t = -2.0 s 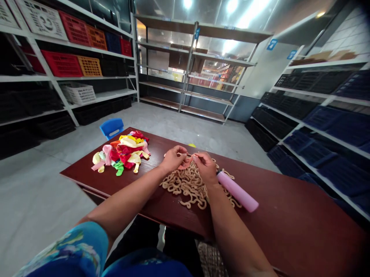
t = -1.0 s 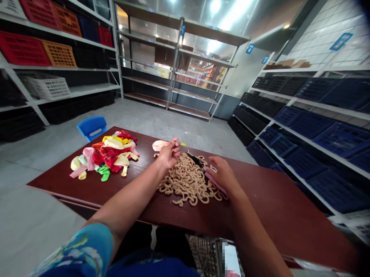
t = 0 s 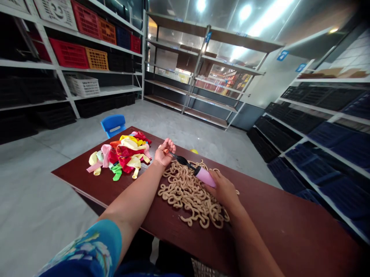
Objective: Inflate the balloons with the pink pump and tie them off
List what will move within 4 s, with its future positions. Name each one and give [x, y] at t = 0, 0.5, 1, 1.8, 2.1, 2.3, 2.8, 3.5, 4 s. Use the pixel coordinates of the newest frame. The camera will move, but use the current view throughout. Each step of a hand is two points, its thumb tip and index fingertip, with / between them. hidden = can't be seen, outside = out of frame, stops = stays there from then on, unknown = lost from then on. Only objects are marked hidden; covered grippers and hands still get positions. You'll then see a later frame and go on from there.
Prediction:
pink hand pump: [205, 178] [203, 176] [202, 177] [200, 173] [205, 172] [206, 173] [203, 171] [202, 173] [213, 174]
peach balloon: [165, 151] [163, 153] [161, 155] [159, 153] [146, 141] [151, 142] [155, 137] [156, 137] [143, 134]
left hand: [167, 143]/[168, 140] [178, 148]/[177, 144] [167, 142]/[172, 151] [169, 140]/[174, 150] [166, 139]/[165, 134] [170, 143]/[167, 144] [175, 143]/[171, 145] [179, 146]/[174, 149] [168, 141]/[164, 143]
right hand: [206, 185]/[207, 171] [204, 184]/[206, 171] [202, 184]/[204, 171] [204, 181]/[208, 172] [212, 182]/[215, 174] [212, 184]/[215, 175] [210, 180]/[212, 175] [209, 182]/[213, 176] [221, 182]/[223, 175]

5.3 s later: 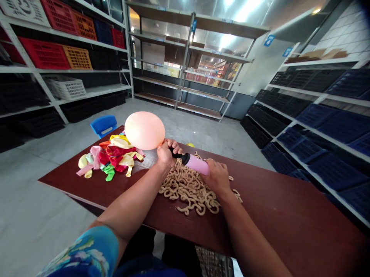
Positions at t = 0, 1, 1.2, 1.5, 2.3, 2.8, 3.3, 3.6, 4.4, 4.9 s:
pink hand pump: [197, 164] [198, 163] [207, 163] [203, 165] [204, 163] [200, 163] [200, 166] [201, 164] [199, 165] [204, 165]
peach balloon: [145, 131] [140, 128] [127, 127] [131, 130] [125, 127] [132, 123] [137, 132] [137, 125] [140, 126] [131, 129]
left hand: [174, 143]/[169, 145] [171, 141]/[166, 144] [160, 137]/[156, 139] [164, 140]/[160, 142] [161, 137]/[156, 140] [166, 138]/[162, 141] [172, 144]/[167, 147] [170, 141]/[166, 143] [172, 142]/[168, 145] [168, 142]/[163, 144]
right hand: [202, 171]/[205, 165] [206, 170]/[207, 164] [216, 169]/[215, 163] [211, 171]/[212, 164] [212, 169]/[212, 163] [208, 169]/[208, 163] [208, 172]/[208, 164] [208, 170]/[208, 163] [206, 171]/[207, 163] [212, 171]/[212, 165]

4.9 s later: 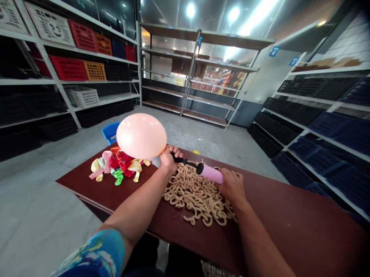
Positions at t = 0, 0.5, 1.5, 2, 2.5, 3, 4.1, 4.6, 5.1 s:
pink hand pump: [210, 173] [210, 171] [213, 172] [205, 173] [208, 174] [222, 185] [235, 197] stops
peach balloon: [142, 136] [139, 130] [131, 133] [150, 134] [146, 137] [156, 141] [228, 152] [285, 187] [294, 180]
left hand: [175, 149]/[170, 151] [173, 145]/[169, 148] [166, 143]/[163, 146] [182, 152]/[178, 154] [180, 152]/[176, 154] [188, 157]/[184, 159] [205, 192]/[199, 188] [217, 191]/[215, 192] [218, 178]/[213, 188]
right hand: [219, 180]/[219, 173] [219, 179]/[219, 171] [222, 179]/[222, 173] [212, 180]/[213, 172] [213, 181]/[215, 172] [201, 183]/[198, 168] [206, 189]/[201, 175] unknown

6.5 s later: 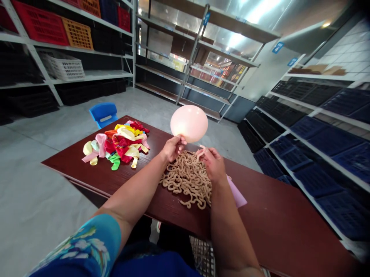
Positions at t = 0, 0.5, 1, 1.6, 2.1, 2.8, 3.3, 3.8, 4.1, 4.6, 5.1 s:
peach balloon: [189, 124] [207, 138] [205, 137] [202, 126] [200, 123] [210, 124] [200, 132] [197, 134] [196, 131] [200, 130] [204, 135]
left hand: [182, 135]/[183, 140] [194, 149]/[194, 155] [189, 142]/[189, 147] [187, 140]/[185, 146] [197, 147]/[196, 151] [189, 145]/[188, 152] [192, 146]/[194, 152] [194, 148]/[196, 154] [195, 150]/[195, 156] stops
right hand: [206, 150]/[204, 152] [197, 158]/[193, 157] [204, 155]/[201, 155] [193, 129]/[186, 124] [194, 151]/[189, 146] [192, 152]/[191, 154] [195, 154]/[193, 152] [196, 153]/[196, 152] [195, 153]/[197, 153] [199, 152]/[201, 154] [201, 153]/[199, 150]

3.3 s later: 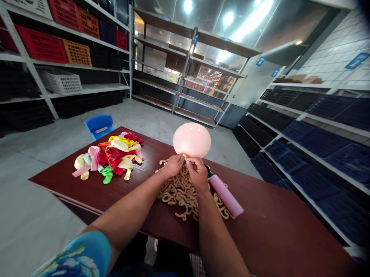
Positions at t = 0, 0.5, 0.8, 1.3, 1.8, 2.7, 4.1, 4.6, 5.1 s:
peach balloon: [192, 141] [189, 143] [188, 140] [192, 139] [196, 143] [184, 143] [187, 138] hidden hidden
pale yellow balloon: hidden hidden hidden hidden hidden hidden hidden [140, 158] [141, 147]
left hand: [185, 155]/[188, 161] [187, 157]/[190, 163] [188, 159]/[189, 164] [192, 159]/[191, 166] [190, 157]/[191, 163] [197, 169]/[193, 174] [185, 151]/[183, 153] [140, 161]/[141, 159] [142, 147]/[143, 147]
right hand: [188, 163]/[187, 160] [189, 162]/[189, 161] [189, 162]/[190, 162] [193, 161]/[195, 162] [194, 161]/[192, 159] [201, 161]/[199, 162] [192, 163]/[191, 160] [190, 164]/[188, 162] [188, 164]/[186, 163]

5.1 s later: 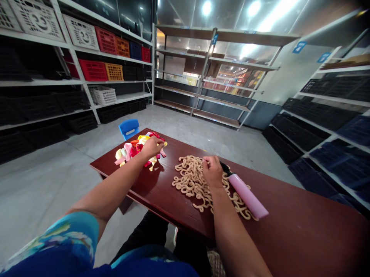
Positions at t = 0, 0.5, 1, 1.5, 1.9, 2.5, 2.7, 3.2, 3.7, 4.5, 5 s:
pink hand pump: [245, 192] [245, 192] [245, 192] [245, 192] [237, 188] [226, 183] [223, 183] [220, 180] [212, 175] [204, 166] [212, 164]
pale yellow balloon: [164, 144] [205, 156] [204, 159] [192, 155] [185, 152] [179, 150] [178, 149] [179, 147] [182, 149] [169, 152] [168, 144]
left hand: [164, 144]/[165, 144] [204, 157]/[204, 156] [198, 149]/[209, 171] [194, 150]/[196, 151] [188, 147]/[188, 149] [187, 151]/[188, 144] [187, 150]/[189, 144] [192, 152]/[192, 147] [187, 145]/[188, 147] [180, 141]/[181, 141] [186, 137]/[183, 136]
right hand: [206, 161]/[204, 160] [207, 158]/[208, 155] [210, 158]/[210, 156] [199, 163]/[197, 161] [228, 169]/[232, 169] [229, 193]/[232, 180] [227, 193]/[229, 180] [223, 191]/[226, 178] [214, 183]/[217, 171] [208, 174]/[210, 160] [217, 173]/[222, 168]

